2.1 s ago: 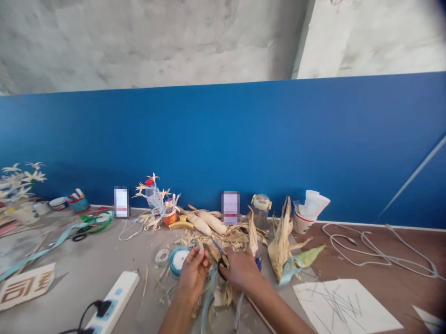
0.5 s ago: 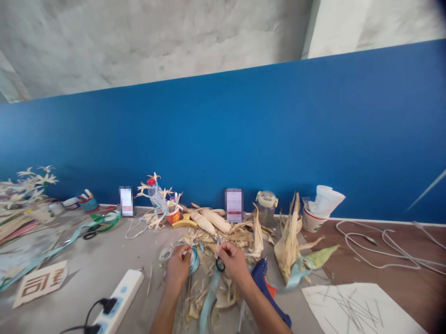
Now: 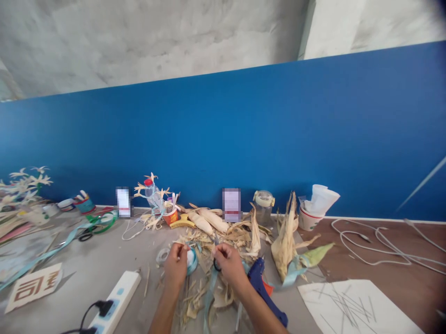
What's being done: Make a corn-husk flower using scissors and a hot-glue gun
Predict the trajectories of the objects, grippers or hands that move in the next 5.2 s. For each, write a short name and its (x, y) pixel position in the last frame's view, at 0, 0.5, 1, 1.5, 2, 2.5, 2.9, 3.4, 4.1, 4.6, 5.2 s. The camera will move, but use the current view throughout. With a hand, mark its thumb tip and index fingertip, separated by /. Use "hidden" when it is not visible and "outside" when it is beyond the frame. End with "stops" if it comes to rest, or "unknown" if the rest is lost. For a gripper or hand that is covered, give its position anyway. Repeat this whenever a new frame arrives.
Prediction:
blue hot-glue gun: (259, 277) (259, 277) (259, 277) (259, 277) (259, 277) (259, 277) (253, 277) (255, 280) (251, 264) (219, 264) (221, 265)
small corn-husk flower: (214, 249) (207, 253) (207, 253) (209, 253) (210, 252) (206, 250) (203, 249) (202, 245) stops
left hand: (189, 245)/(189, 249) (210, 257)/(210, 260) (212, 261)/(211, 261) (212, 260)/(211, 260) (212, 256)/(212, 256) (207, 252)/(207, 253) (203, 250)/(203, 251) (202, 249)/(201, 251) stops
right hand: (214, 249)/(215, 256) (216, 243)/(217, 251) (215, 245)/(216, 253) (214, 247)/(214, 253) (213, 246)/(215, 253) (219, 243)/(219, 246) (257, 283)/(255, 272) (268, 301)/(262, 287) (243, 284)/(241, 271) (219, 276)/(217, 273) (219, 276)/(218, 277)

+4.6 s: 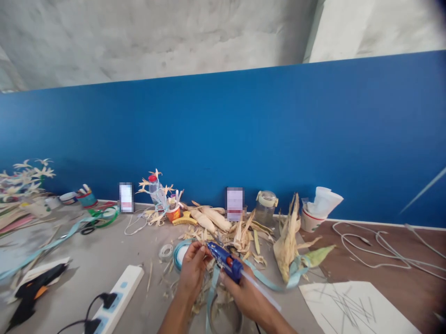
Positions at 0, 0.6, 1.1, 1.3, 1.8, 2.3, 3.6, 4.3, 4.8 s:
blue hot-glue gun: (226, 261) (227, 262) (227, 262) (229, 260) (229, 261) (229, 261) (250, 258) (259, 265) (259, 265)
small corn-husk flower: (204, 244) (204, 244) (204, 244) (205, 244) (206, 244) (205, 244) (206, 243) (212, 243) (213, 247)
left hand: (206, 246)/(203, 246) (206, 246)/(203, 246) (205, 247)/(202, 246) (205, 247)/(203, 247) (206, 248)/(204, 247) (206, 247)/(203, 247) (206, 248)/(203, 247) (209, 249)/(208, 249) (215, 251)/(214, 253)
right hand: (223, 272)/(221, 270) (223, 273)/(222, 273) (223, 274)/(223, 276) (224, 272)/(224, 272) (224, 273)/(224, 276) (225, 273)/(224, 275) (251, 271)/(248, 262) (247, 259)/(241, 255) (216, 242)/(218, 249)

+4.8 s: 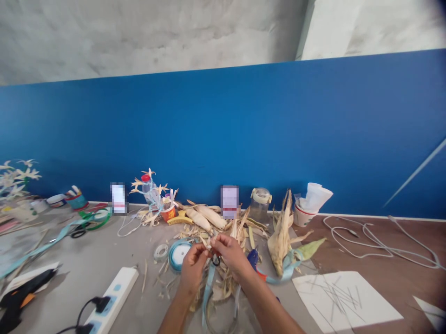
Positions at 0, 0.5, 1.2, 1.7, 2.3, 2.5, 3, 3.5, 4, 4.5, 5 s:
right hand: (211, 240)/(213, 247) (215, 238)/(216, 248) (214, 239)/(214, 249) (213, 238)/(211, 248) (211, 238)/(209, 248) (211, 238)/(208, 247) (214, 235)/(210, 246) (213, 239)/(211, 241) (210, 248)/(209, 248) stops

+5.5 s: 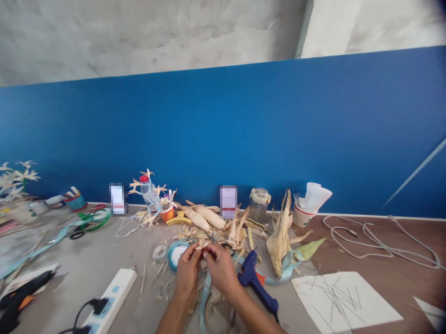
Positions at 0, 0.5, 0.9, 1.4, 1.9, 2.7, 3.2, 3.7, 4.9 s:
black-handled scissors: (226, 246) (226, 246) (226, 246) (226, 246) (214, 254) (221, 251) (219, 250) (227, 255) (228, 261)
small corn-husk flower: (202, 246) (196, 246) (193, 242) (193, 243) (191, 244) (189, 243) (190, 244) hidden (195, 245)
left hand: (201, 246)/(204, 243) (196, 244)/(196, 249) (195, 246)/(193, 246) (194, 245)/(192, 248) (193, 247)/(192, 248) (193, 246)/(191, 248) (190, 245)/(190, 246) unknown
right hand: (207, 253)/(198, 251) (205, 256)/(196, 251) (221, 257)/(218, 253) (217, 260)/(219, 248) (222, 252)/(219, 247) (227, 255)/(219, 249) (219, 259)/(213, 251) (228, 266)/(224, 266) (227, 271)/(223, 269)

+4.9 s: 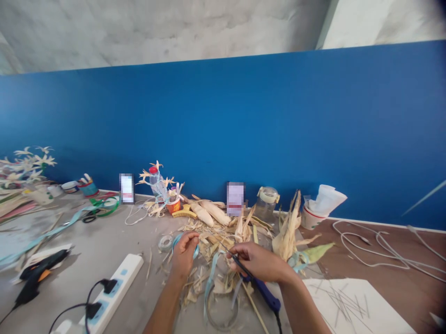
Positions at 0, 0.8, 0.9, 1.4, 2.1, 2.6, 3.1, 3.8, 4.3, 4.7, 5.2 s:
black-handled scissors: (233, 256) (236, 260) (236, 261) (235, 260) (239, 262) (237, 261) (226, 245) (218, 244) stops
small corn-husk flower: (200, 238) (201, 237) (200, 238) (199, 240) (196, 238) (196, 238) (197, 239) (200, 242) (211, 247) (210, 252) (212, 247)
right hand: (232, 266)/(227, 263) (233, 268)/(232, 272) (234, 269)/(234, 275) (236, 271)/(235, 275) (241, 274)/(235, 273) (240, 273)/(234, 273) (224, 254)/(222, 247) (218, 249)/(215, 243) (215, 244)/(215, 250) (215, 247)/(215, 252) (217, 242)/(217, 240)

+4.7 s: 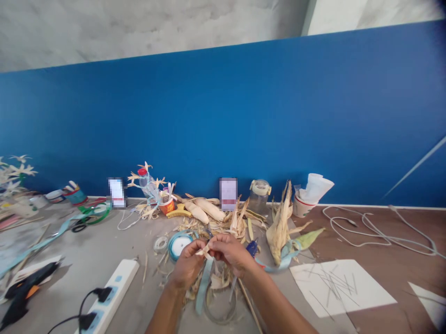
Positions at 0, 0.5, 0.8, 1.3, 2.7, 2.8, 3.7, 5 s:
small corn-husk flower: (204, 250) (206, 246) (205, 249) (205, 246) (201, 241) (203, 242) (186, 231) (200, 240)
left hand: (208, 252)/(206, 253) (205, 248)/(204, 248) (207, 251)/(206, 251) (202, 248)/(204, 248) (203, 245)/(201, 241) (204, 245)/(202, 241) (189, 237)/(186, 236) (200, 240)/(199, 242)
right hand: (209, 245)/(209, 250) (211, 239)/(210, 238) (210, 244)/(209, 251) (211, 235)/(212, 244) (206, 248)/(204, 245) (207, 246)/(205, 245) (222, 234)/(219, 235) (207, 235)/(208, 237)

